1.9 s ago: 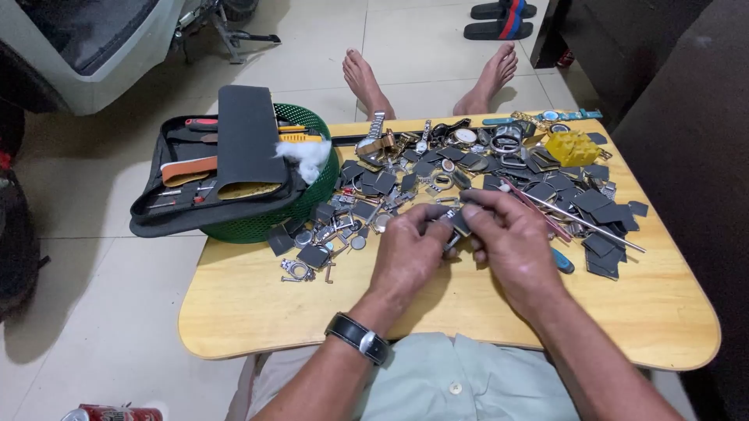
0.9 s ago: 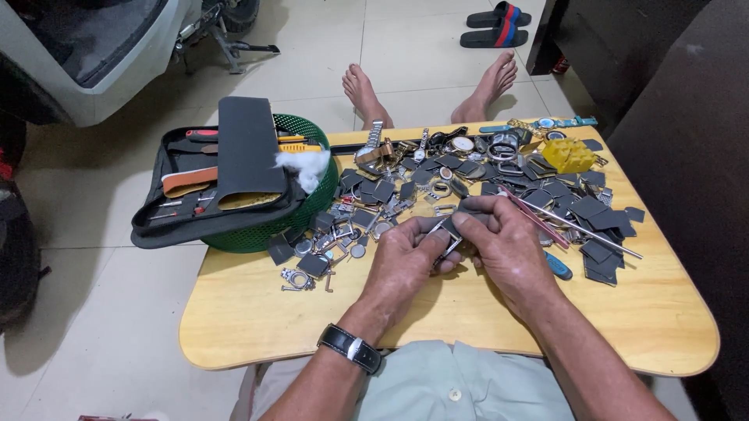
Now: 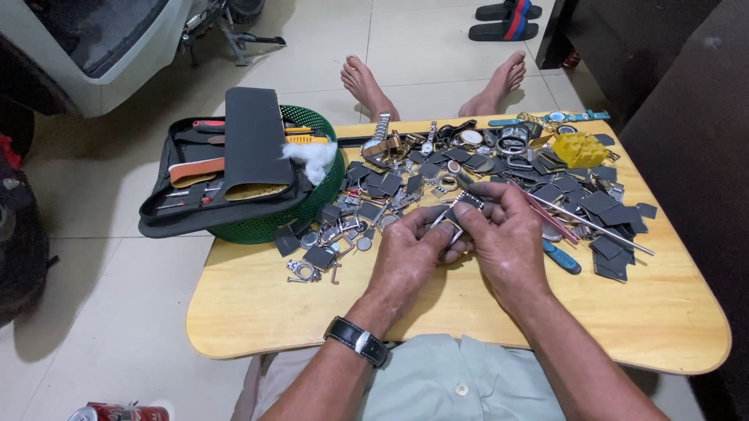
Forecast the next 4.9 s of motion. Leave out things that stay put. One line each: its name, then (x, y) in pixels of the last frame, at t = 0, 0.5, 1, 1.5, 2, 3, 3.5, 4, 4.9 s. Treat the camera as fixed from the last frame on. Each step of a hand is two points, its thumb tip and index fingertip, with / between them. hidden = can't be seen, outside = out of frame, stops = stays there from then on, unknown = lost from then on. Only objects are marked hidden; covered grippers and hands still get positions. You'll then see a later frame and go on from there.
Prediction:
small dark sandpaper piece: (463, 208) (464, 210) (460, 215) (457, 226) (464, 205) (460, 216) (458, 215) stops
left hand: (449, 231)/(451, 211) (452, 234)/(460, 224) (448, 231)/(457, 223) (438, 225)/(445, 216) stops
right hand: (456, 204)/(470, 186) (472, 199)/(481, 183) (468, 206)/(477, 181) (455, 216)/(468, 186) (471, 199)/(479, 184) (464, 208)/(476, 189) (463, 209)/(471, 189) (456, 207)/(453, 193) (462, 208)/(470, 191)

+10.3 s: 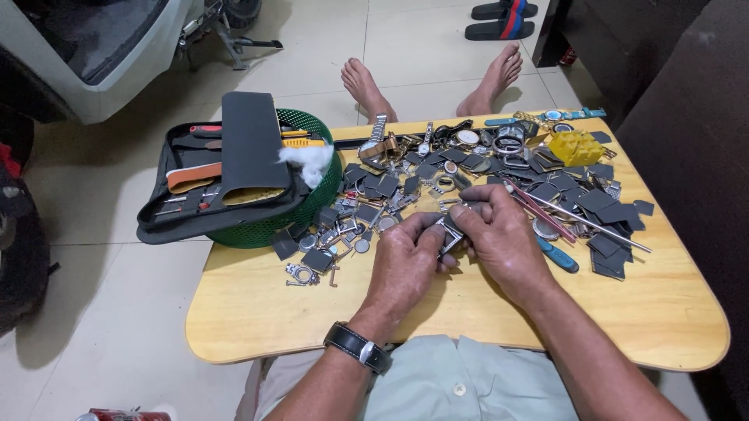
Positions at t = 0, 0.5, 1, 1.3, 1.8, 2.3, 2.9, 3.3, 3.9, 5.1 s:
left hand: (435, 231)/(450, 226) (444, 233)/(454, 232) (447, 231)/(455, 231) (437, 225)/(448, 224) (437, 228)/(449, 224) (449, 237)/(456, 225) (452, 239)/(459, 228) (449, 235)/(454, 224) (439, 230)/(444, 220) (452, 236)/(458, 229)

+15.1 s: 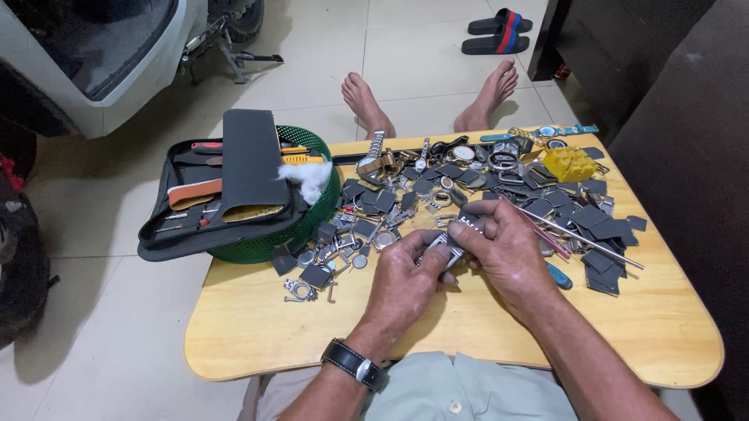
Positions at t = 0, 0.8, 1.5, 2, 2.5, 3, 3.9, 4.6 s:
small dark sandpaper piece: (453, 236) (452, 232) (454, 229) (462, 224) (456, 232) (463, 226) stops
right hand: (450, 227)/(465, 208) (457, 223)/(466, 208) (459, 218)/(473, 203) (470, 217)/(479, 206) (460, 224)/(472, 208) (468, 218)/(478, 205) stops

